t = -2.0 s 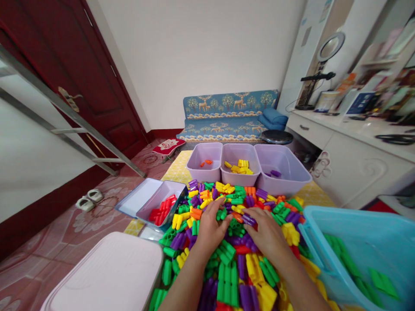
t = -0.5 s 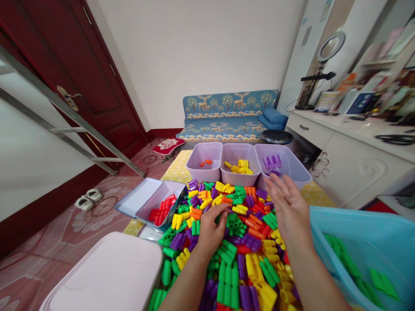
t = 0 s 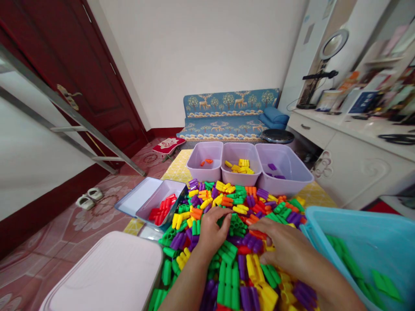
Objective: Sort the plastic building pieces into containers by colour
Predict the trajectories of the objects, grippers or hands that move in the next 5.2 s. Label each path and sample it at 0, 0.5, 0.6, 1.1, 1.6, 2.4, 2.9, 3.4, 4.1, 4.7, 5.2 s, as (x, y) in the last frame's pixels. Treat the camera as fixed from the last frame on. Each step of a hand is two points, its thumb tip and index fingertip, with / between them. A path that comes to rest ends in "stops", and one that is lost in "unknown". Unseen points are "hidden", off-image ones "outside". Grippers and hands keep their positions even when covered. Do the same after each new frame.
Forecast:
purple building piece: hidden (243, 210) (239, 212) (236, 213) (240, 213) (244, 219) hidden hidden hidden hidden hidden
yellow building piece: (241, 209) (241, 209) (241, 209) (241, 209) (241, 209) (241, 209) (241, 209) (238, 210) (242, 212) (242, 163) (242, 163)
left hand: (230, 215)/(236, 213) (239, 223)/(236, 207) (237, 222)/(236, 208) (234, 217)/(237, 213) (235, 219)/(236, 209) (232, 216)/(237, 215) (230, 215)/(232, 211) (232, 222)/(235, 205) (236, 221)/(236, 207) (232, 217)/(236, 214) (232, 216)/(237, 215)
right hand: (262, 251)/(248, 227) (244, 214)/(240, 207) (242, 216)/(237, 209) (239, 219)/(237, 212) (244, 220)/(242, 212) (247, 218)/(245, 212) (257, 211)/(255, 204) (245, 219)/(233, 207) (239, 216)/(237, 212) (247, 236)/(243, 230) unknown

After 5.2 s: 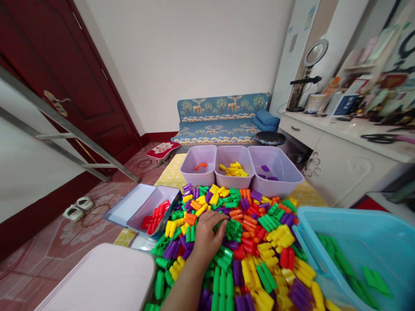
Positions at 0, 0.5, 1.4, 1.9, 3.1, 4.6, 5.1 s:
green building piece: hidden hidden (227, 205) (226, 211) (345, 223) (369, 260) (369, 260)
left hand: (225, 221)/(230, 219) (225, 220)/(230, 219) (218, 217)/(221, 206) (224, 221)/(221, 204) (224, 221)/(226, 210) (210, 213)/(213, 210) (228, 235)/(237, 223)

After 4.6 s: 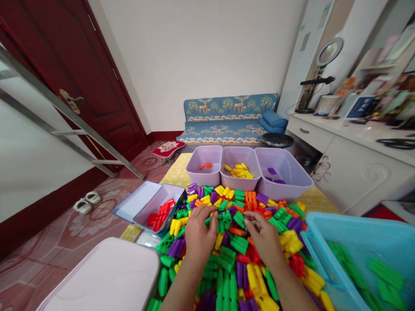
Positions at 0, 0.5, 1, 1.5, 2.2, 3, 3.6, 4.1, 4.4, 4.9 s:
orange building piece: (237, 232) (236, 229) (228, 215) (236, 219) (210, 164) (212, 168) stops
green building piece: hidden hidden hidden hidden hidden (223, 214) (225, 214) (244, 213) (327, 208) (363, 256)
left hand: (216, 213)/(219, 210) (233, 236)/(243, 225) (226, 214)/(225, 205) (220, 211)/(224, 211) (222, 214)/(226, 212) (222, 220)/(225, 205) (225, 214)/(223, 213) (222, 216)/(226, 212) (223, 215)/(228, 214) (223, 216)/(229, 215)
right hand: (246, 220)/(243, 215) (247, 218)/(246, 213) (245, 218)/(241, 213) (239, 220)/(238, 221) (250, 209)/(248, 202) (234, 222)/(227, 212) (232, 229)/(224, 208) (244, 217)/(243, 203) (322, 211)/(327, 208) (263, 204)/(263, 194)

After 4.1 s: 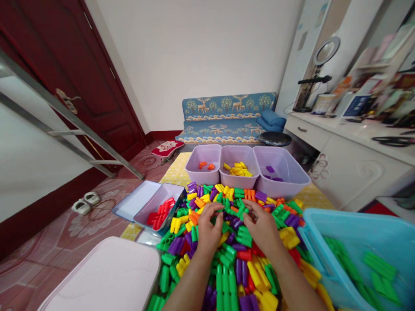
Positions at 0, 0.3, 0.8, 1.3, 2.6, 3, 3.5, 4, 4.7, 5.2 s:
green building piece: (243, 211) (322, 204) (357, 249) stops
purple building piece: hidden hidden hidden hidden (243, 210) (243, 209) (235, 211) (267, 172) (269, 176) (269, 176)
right hand: (243, 214)/(241, 201) (318, 207)/(323, 204) (261, 202)/(261, 192) (257, 211)/(252, 209) (237, 211)/(237, 200) (239, 212)/(237, 199) (233, 215)/(232, 200) (272, 189)/(271, 180) (251, 200)/(252, 188) (252, 202)/(249, 202)

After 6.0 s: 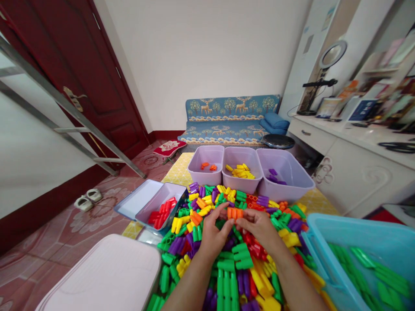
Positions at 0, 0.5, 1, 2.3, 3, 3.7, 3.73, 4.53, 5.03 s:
orange building piece: (235, 213) (213, 204) (238, 211) (208, 166) stops
green building piece: hidden hidden hidden (224, 204) (229, 204) (230, 209) (230, 209) (291, 197) hidden
left hand: (233, 219)/(229, 203) (216, 208)/(206, 203) (221, 211)/(223, 205) (225, 219)/(222, 198) (220, 214)/(221, 202) (225, 214)/(225, 205) (225, 214)/(224, 205) (225, 215)/(228, 209) (225, 217)/(228, 209)
right hand: (234, 220)/(238, 224) (239, 212)/(235, 219) (240, 213)/(237, 208) (232, 217)/(222, 197) (236, 210)/(235, 206) (234, 215)/(239, 216) (234, 215)/(239, 213) (289, 205)/(291, 201) (263, 209)/(261, 203)

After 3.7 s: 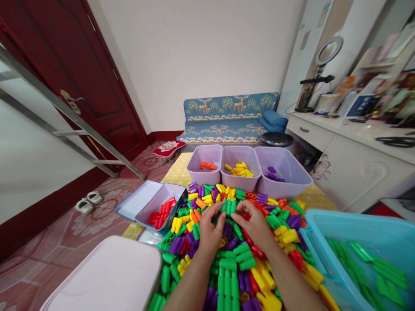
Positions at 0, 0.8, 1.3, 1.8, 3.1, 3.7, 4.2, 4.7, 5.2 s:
green building piece: (229, 207) (288, 193) hidden hidden hidden hidden hidden hidden hidden
orange building piece: hidden (245, 217) (245, 217) (242, 212) (238, 215) (211, 165) stops
left hand: (224, 213)/(223, 203) (224, 214)/(227, 207) (224, 215)/(227, 207) (229, 217)/(229, 209) (225, 214)/(230, 212) (223, 213)/(228, 210) (229, 218)/(230, 205) (231, 217)/(232, 208) (230, 215)/(232, 214)
right hand: (233, 213)/(237, 211) (286, 202)/(288, 197) (261, 207)/(259, 201) (241, 216)/(240, 205) (244, 218)/(238, 215) (242, 202)/(238, 194) (237, 219)/(231, 206) (238, 213)/(234, 205) (240, 211)/(239, 207)

